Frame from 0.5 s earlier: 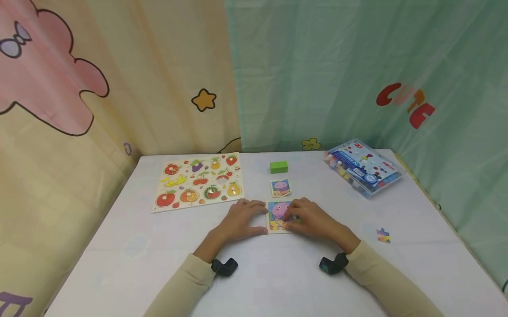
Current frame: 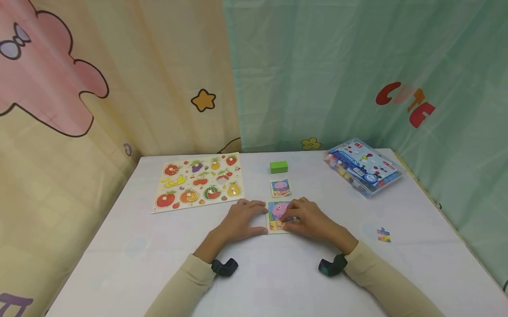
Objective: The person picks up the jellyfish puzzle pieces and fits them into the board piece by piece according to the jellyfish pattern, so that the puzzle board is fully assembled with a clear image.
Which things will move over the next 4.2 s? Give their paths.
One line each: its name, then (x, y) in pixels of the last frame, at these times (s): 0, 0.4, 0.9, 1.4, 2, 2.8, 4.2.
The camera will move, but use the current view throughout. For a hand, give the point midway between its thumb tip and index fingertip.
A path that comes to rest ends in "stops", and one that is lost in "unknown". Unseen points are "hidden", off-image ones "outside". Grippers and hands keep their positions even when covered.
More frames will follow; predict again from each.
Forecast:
blue, purple and yellow puzzle piece: (383, 235) (383, 235) (383, 235) (383, 235) (384, 237) (384, 236) (298, 221)

